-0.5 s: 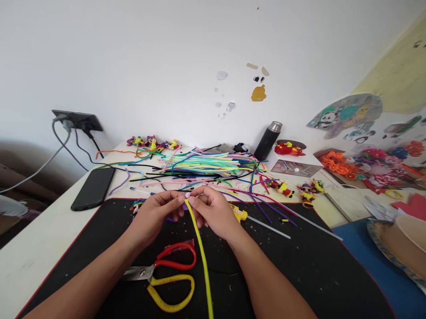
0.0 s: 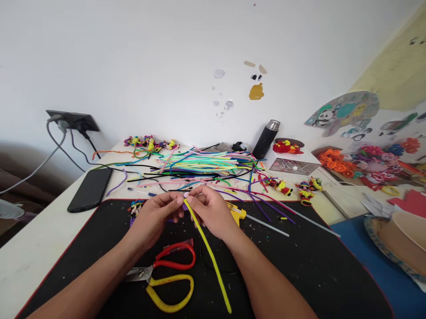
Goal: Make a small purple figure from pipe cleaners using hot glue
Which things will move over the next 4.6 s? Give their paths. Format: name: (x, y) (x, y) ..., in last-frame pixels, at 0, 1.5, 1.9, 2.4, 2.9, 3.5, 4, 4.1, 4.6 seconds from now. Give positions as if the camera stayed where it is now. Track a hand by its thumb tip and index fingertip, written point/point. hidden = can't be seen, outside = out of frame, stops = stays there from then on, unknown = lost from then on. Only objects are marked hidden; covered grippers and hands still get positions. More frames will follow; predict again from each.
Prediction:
long yellow pipe cleaner: (212, 253) (200, 254) (205, 241) (222, 249) (221, 247) (224, 249) stops
left hand: (187, 198)/(186, 204) (189, 199)/(186, 203) (183, 192)/(180, 198) (183, 192)/(181, 195) (186, 196)/(182, 196) (185, 196)/(181, 197) (187, 199)/(185, 198) (187, 199)/(185, 195) (186, 198)/(183, 200)

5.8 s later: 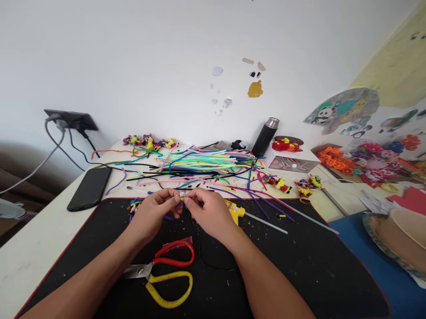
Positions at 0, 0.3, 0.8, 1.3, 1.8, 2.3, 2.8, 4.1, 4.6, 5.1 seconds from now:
long yellow pipe cleaner: (182, 199) (227, 245) (227, 246) (226, 247) (226, 248) (226, 246) (226, 246) (195, 185) (182, 171) (189, 177)
small purple pipe cleaner piece: (181, 203) (183, 201) (184, 202) (184, 203) (184, 204) (185, 202) (182, 204) (159, 189) (150, 181) (154, 185)
left hand: (185, 195)/(181, 199) (186, 195)/(183, 196) (187, 197)/(183, 196) (187, 199)/(182, 200) (186, 198)/(182, 202) (186, 197)/(184, 196) (183, 197)/(182, 201) (166, 184)/(163, 187) (154, 176)/(155, 182) (157, 178)/(157, 183)
right hand: (186, 199)/(184, 203) (189, 196)/(187, 200) (190, 196)/(187, 201) (189, 197)/(187, 202) (189, 197)/(187, 202) (189, 196)/(188, 200) (188, 197)/(186, 202) (227, 191)/(229, 197) (163, 299)/(169, 257) (166, 293)/(168, 269)

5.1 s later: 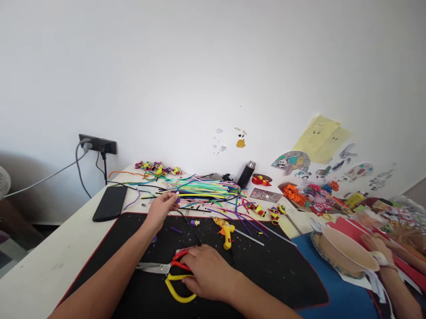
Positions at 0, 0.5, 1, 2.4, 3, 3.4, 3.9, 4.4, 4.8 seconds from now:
scissors with red and yellow handles: (172, 269) (204, 253) (198, 231) (204, 209) (198, 215) stops
long yellow pipe cleaner: (201, 195) (192, 187) (205, 194) (212, 187) (212, 188) hidden hidden hidden hidden
small purple pipe cleaner piece: (177, 199) (171, 195) (181, 202) (193, 187) (192, 189) (192, 190) (194, 191) stops
left hand: (182, 194)/(177, 199) (174, 191)/(172, 194) (182, 198)/(183, 198) (193, 183)/(189, 186) (193, 185)/(190, 187) (194, 187)/(190, 189) (195, 189)/(192, 192) stops
right hand: (182, 282)/(181, 267) (210, 265)/(207, 263) (201, 233)/(190, 230) (198, 203)/(192, 205) (192, 210)/(190, 209) (192, 211)/(193, 209) (192, 210)/(194, 208) (194, 210)/(195, 209) (196, 212)/(195, 210)

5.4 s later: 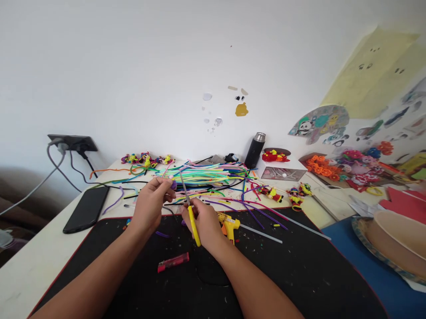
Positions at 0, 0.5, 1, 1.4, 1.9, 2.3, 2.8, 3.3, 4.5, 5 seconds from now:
scissors with red and yellow handles: (191, 212) (176, 247) (170, 265) stops
small purple pipe cleaner piece: (173, 185) (146, 184) (166, 199) (170, 202) (178, 207) (177, 207) (181, 209) (180, 209) (178, 206) (183, 204)
left hand: (176, 180)/(171, 186) (146, 179)/(143, 183) (167, 194)/(165, 198) (171, 197)/(169, 202) (179, 207)/(175, 211) (179, 207)/(175, 208) (181, 209)/(179, 210) (181, 210)/(179, 211) (175, 207)/(173, 207) (179, 207)/(178, 205)
right hand: (180, 208)/(182, 209) (164, 254)/(176, 243) (166, 256)/(168, 251) (174, 198)/(175, 204) (178, 207)/(179, 209) (181, 205)/(180, 205) stops

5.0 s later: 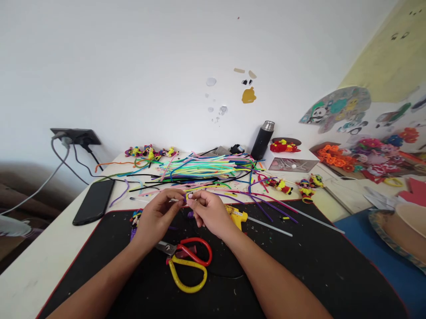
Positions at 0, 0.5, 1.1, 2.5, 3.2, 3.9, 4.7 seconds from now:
small purple pipe cleaner piece: (188, 198) (186, 200) (166, 189) (166, 193) (185, 197) stops
left hand: (184, 200)/(183, 199) (187, 201)/(185, 199) (165, 188)/(168, 185) (168, 191)/(172, 188) (181, 196)/(184, 194) (186, 200)/(186, 199) (173, 190)/(175, 195)

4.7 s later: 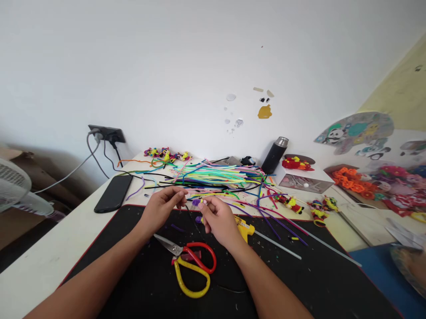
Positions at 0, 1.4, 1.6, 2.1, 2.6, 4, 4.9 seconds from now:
left hand: (188, 192)/(187, 197) (176, 187)/(168, 200) (185, 198)/(178, 210) (190, 205)/(189, 204) (193, 208)/(189, 210) (189, 197)/(185, 207) (195, 205)/(193, 207)

